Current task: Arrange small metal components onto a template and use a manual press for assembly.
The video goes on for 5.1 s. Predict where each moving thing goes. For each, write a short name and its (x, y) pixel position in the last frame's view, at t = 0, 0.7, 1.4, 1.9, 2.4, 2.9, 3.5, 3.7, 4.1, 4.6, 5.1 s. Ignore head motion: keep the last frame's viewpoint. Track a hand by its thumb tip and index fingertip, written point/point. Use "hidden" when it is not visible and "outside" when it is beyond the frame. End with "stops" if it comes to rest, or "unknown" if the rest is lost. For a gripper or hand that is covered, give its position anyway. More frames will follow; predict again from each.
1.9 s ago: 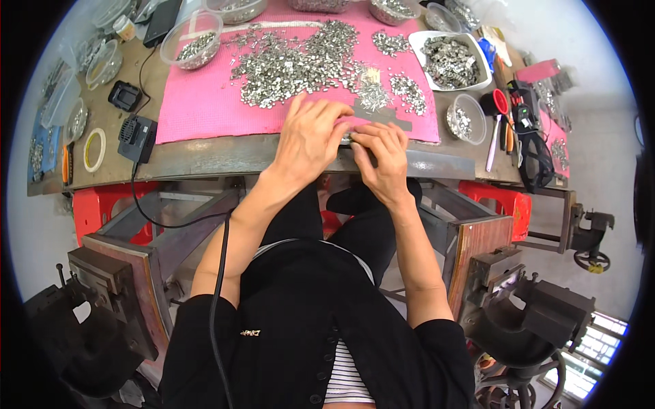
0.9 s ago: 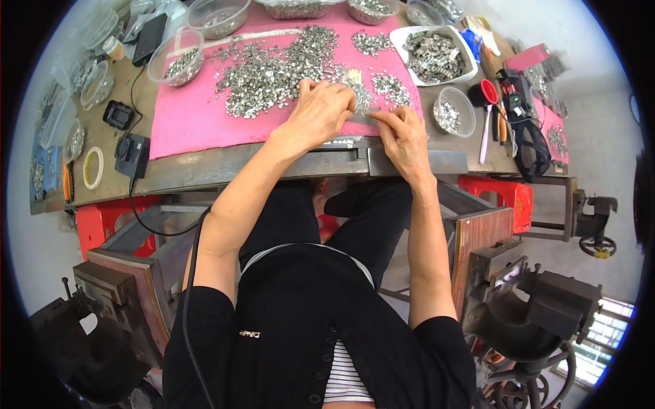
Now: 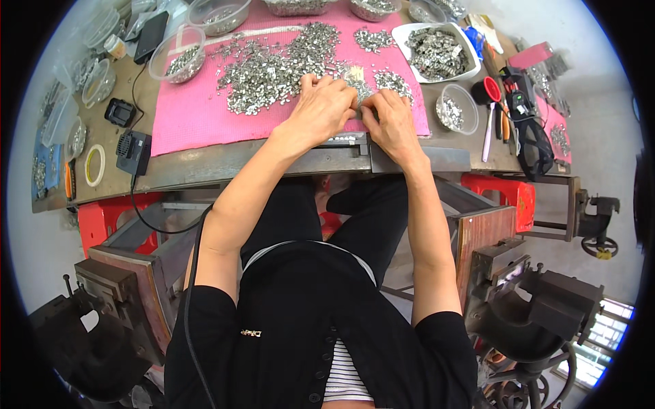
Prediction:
black cup with red interior: (487, 91) (487, 91) (487, 91) (487, 91) (487, 91) (487, 91) (489, 94) (496, 96) (544, 163) (578, 254) (570, 284)
left hand: (348, 110)/(349, 106) (326, 112)/(329, 105) (335, 134)/(333, 130) (337, 143)/(335, 134) (339, 144)/(339, 125) (301, 150)/(303, 135) (291, 148)/(291, 132) stops
right hand: (363, 111)/(367, 107) (354, 136)/(360, 132) (372, 136)/(373, 131) (374, 117)/(377, 115) (369, 109)/(373, 108) (479, 99)/(505, 101) (470, 92)/(508, 94) (475, 98)/(514, 97) (484, 211)/(552, 128) (530, 283)/(617, 198) (532, 329)/(612, 255)

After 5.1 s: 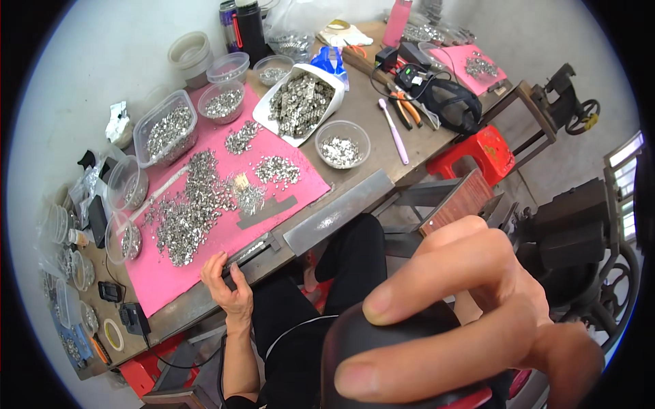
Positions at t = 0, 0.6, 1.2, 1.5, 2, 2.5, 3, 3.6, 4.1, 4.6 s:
black cup with red interior: (404, 363) (369, 133) (370, 94) (355, 101) stops
left hand: (232, 265)/(223, 255) (230, 269)/(221, 259) (239, 262)/(230, 253) (228, 245)/(224, 238) (255, 209)/(256, 204) (258, 205)/(258, 201) (258, 210)/(254, 207) (231, 221)/(230, 212) (257, 242)/(253, 239) (261, 244)/(257, 242)
right hand: (411, 393)/(538, 250) (369, 177)/(395, 59) (358, 100)/(384, 76) (346, 115)/(355, 95) (276, 203)/(268, 201) (284, 200)/(276, 194) (283, 200)/(277, 195) (269, 208)/(261, 208) (270, 206)/(261, 203) (272, 205)/(266, 202)

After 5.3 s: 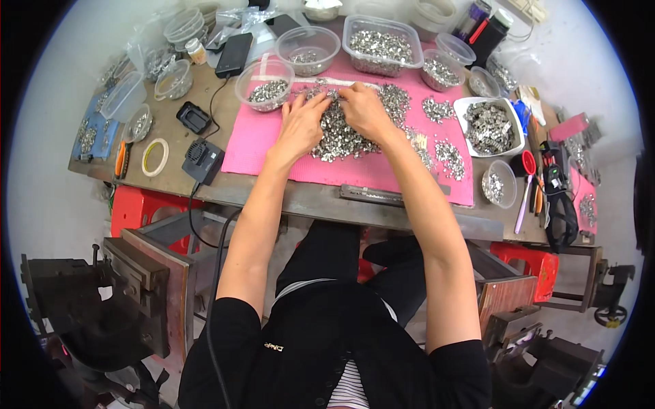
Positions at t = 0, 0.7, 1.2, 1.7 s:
left hand: (312, 122)/(325, 99) (319, 116)/(323, 113) (355, 148)/(361, 143) (357, 165)/(357, 160)
right hand: (343, 103)/(341, 95) (380, 151)/(377, 147) (400, 169)/(398, 161) (394, 168)/(396, 164)

